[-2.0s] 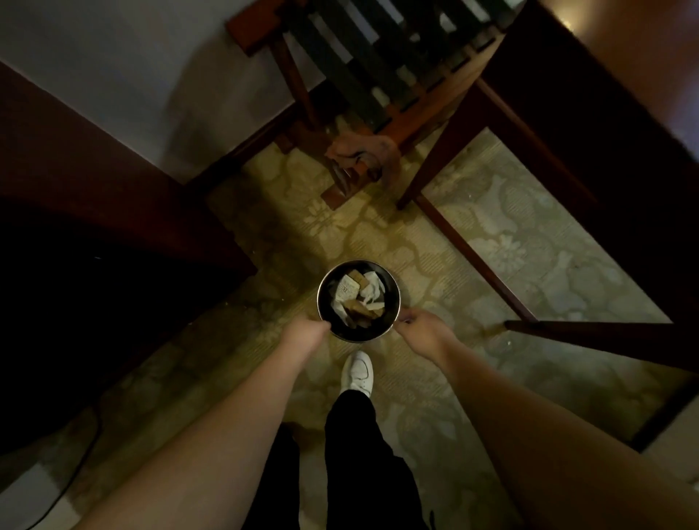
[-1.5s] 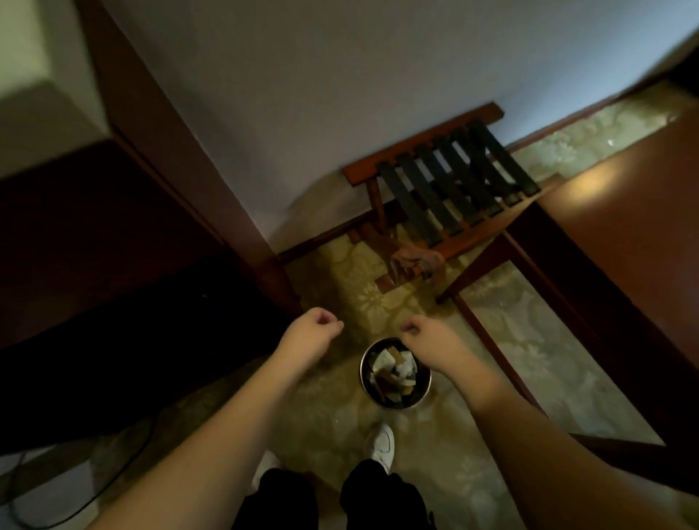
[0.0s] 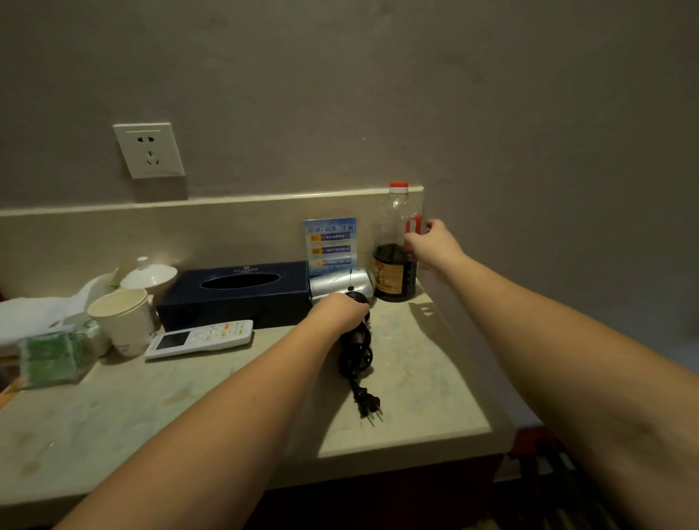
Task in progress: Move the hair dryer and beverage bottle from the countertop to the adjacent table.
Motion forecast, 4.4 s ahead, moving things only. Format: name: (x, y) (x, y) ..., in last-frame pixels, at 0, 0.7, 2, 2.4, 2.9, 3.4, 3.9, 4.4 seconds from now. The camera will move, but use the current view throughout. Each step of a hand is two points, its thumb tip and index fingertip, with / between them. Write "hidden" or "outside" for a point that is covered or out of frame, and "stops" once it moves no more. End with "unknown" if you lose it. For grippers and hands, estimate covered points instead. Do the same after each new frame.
silver hair dryer with black cord: (345, 291) (341, 289) outside outside outside outside outside outside
plastic beverage bottle with red cap: (395, 247) (398, 250) outside outside outside outside outside outside
left hand: (365, 305)/(351, 314) (361, 309)/(350, 314) outside outside outside outside outside outside
right hand: (406, 233)/(423, 222) (405, 230)/(403, 234) outside unknown

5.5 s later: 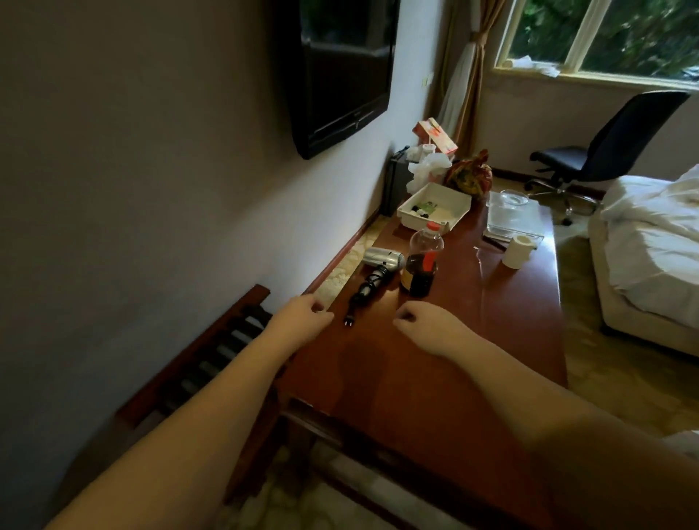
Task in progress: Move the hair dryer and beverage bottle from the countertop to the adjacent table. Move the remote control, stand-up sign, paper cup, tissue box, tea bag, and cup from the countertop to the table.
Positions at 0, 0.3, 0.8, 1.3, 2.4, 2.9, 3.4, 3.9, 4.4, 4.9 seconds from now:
left hand: (334, 311)/(325, 304) (258, 400)/(250, 382) outside unknown
right hand: (395, 317)/(393, 317) (338, 409)/(334, 395) outside unknown

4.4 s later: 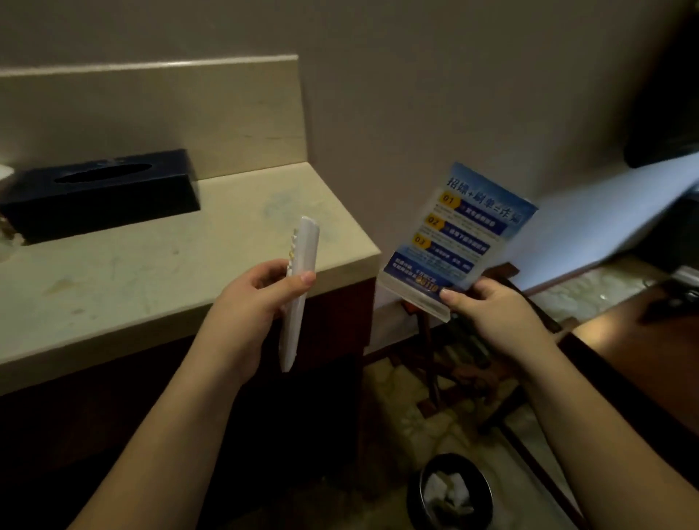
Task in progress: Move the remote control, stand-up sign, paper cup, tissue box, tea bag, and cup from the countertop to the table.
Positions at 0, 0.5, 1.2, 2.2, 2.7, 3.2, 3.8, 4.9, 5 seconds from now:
white remote control: (298, 291) (552, 347) outside outside outside outside outside stops
blue stand-up sign: (457, 240) (689, 341) outside outside outside outside outside stops
left hand: (315, 274)/(308, 264) (610, 339)/(565, 324) outside outside outside outside outside (556, 357)/(514, 338) (502, 365)/(463, 342)
right hand: (441, 286)/(442, 279) (692, 381)/(677, 368) outside outside outside outside outside (611, 373)/(586, 353) (556, 377)/(534, 359)

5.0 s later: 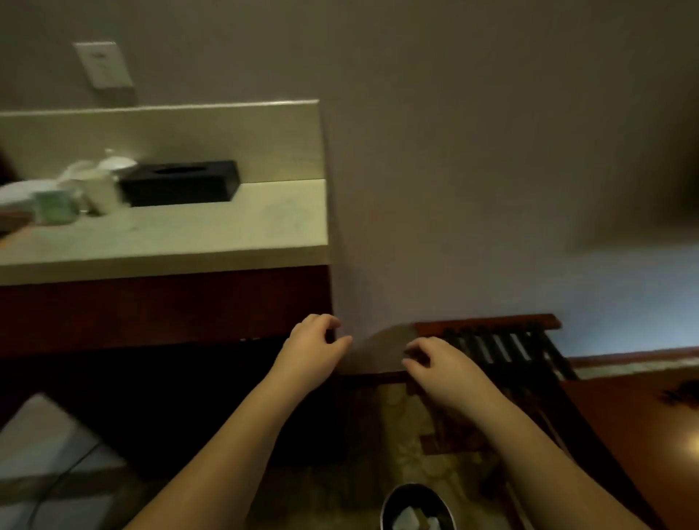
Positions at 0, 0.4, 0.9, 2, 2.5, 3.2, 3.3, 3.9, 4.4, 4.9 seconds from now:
white paper cup: (98, 191) (98, 191) (98, 191) (102, 190) (101, 187) (65, 190) (70, 192) (221, 227) (455, 318) outside
dark blue tissue box: (180, 182) (180, 182) (180, 182) (179, 182) (180, 181) (192, 157) (200, 160) (342, 256) (587, 420) outside
left hand: (352, 329)/(340, 312) (162, 294)/(163, 284) (52, 226)/(56, 221) (97, 179)/(94, 180) (91, 175)/(90, 174) (43, 188)/(42, 189) (47, 192)/(48, 192) (204, 229)/(203, 227) (447, 323)/(447, 320) outside
right hand: (399, 353)/(399, 342) (230, 302)/(236, 296) (167, 211)/(175, 208) (196, 190)/(199, 167) (191, 194)/(200, 170) (208, 188)/(220, 147) (214, 195)/(230, 153) (337, 311)/(376, 272) (589, 503)/(646, 467) outside

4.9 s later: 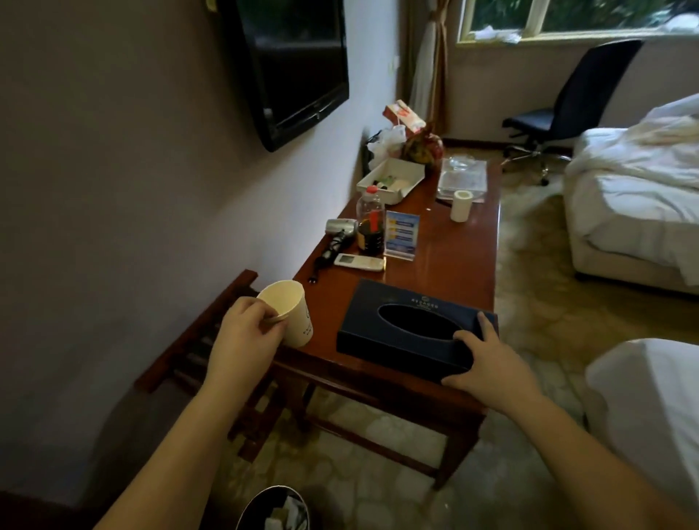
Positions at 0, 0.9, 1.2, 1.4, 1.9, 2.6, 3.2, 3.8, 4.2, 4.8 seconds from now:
white paper cup: (287, 313) (394, 249) (404, 251) (405, 253) (401, 254) (401, 257) (401, 257) (401, 257) hidden hidden
dark blue tissue box: (415, 330) (464, 261) (463, 256) (458, 253) (456, 254) (460, 255) (460, 255) (460, 255) hidden hidden
left hand: (281, 318)/(276, 309) (389, 250)/(390, 249) (398, 252)/(400, 252) (400, 253)/(401, 253) (396, 255)/(397, 255) (392, 255)/(390, 244) (340, 280)/(329, 274) (159, 427)/(144, 423) outside unknown
right hand: (440, 377)/(450, 330) (479, 290)/(490, 266) (478, 278)/(484, 258) (474, 275)/(480, 256) (475, 274)/(477, 255) (477, 262)/(480, 243) (404, 280)/(403, 269) (252, 398)/(247, 379) outside unknown

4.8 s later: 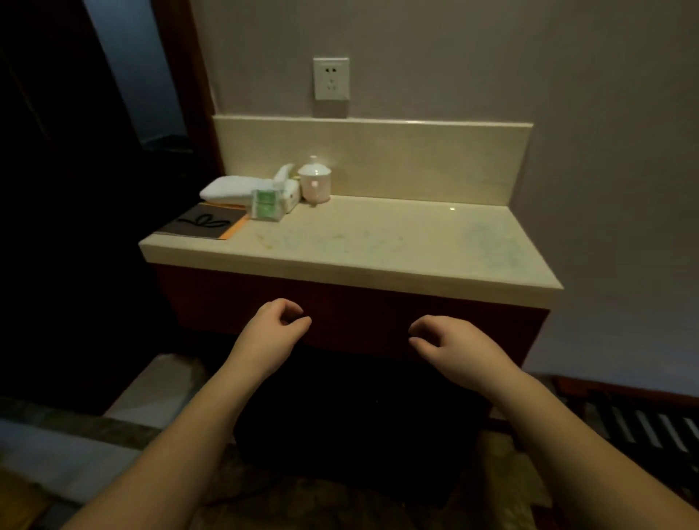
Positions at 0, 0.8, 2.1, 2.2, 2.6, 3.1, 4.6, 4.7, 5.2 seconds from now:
green tea bags in clear holder: (266, 204) (266, 204) (262, 197) (260, 195) (246, 201) (308, 240) outside outside outside
white ceramic cup with lid: (315, 181) (315, 181) (316, 182) (316, 181) (326, 174) (407, 231) outside outside outside
left hand: (310, 313)/(305, 307) (250, 208)/(235, 199) (260, 202)/(251, 204) (257, 200)/(248, 203) (246, 210)/(231, 214) (305, 251)/(289, 254) outside outside outside
right hand: (410, 337)/(404, 326) (335, 194)/(337, 202) (320, 187)/(318, 191) (321, 183)/(320, 188) (333, 178)/(332, 186) (425, 239)/(413, 252) outside outside outside

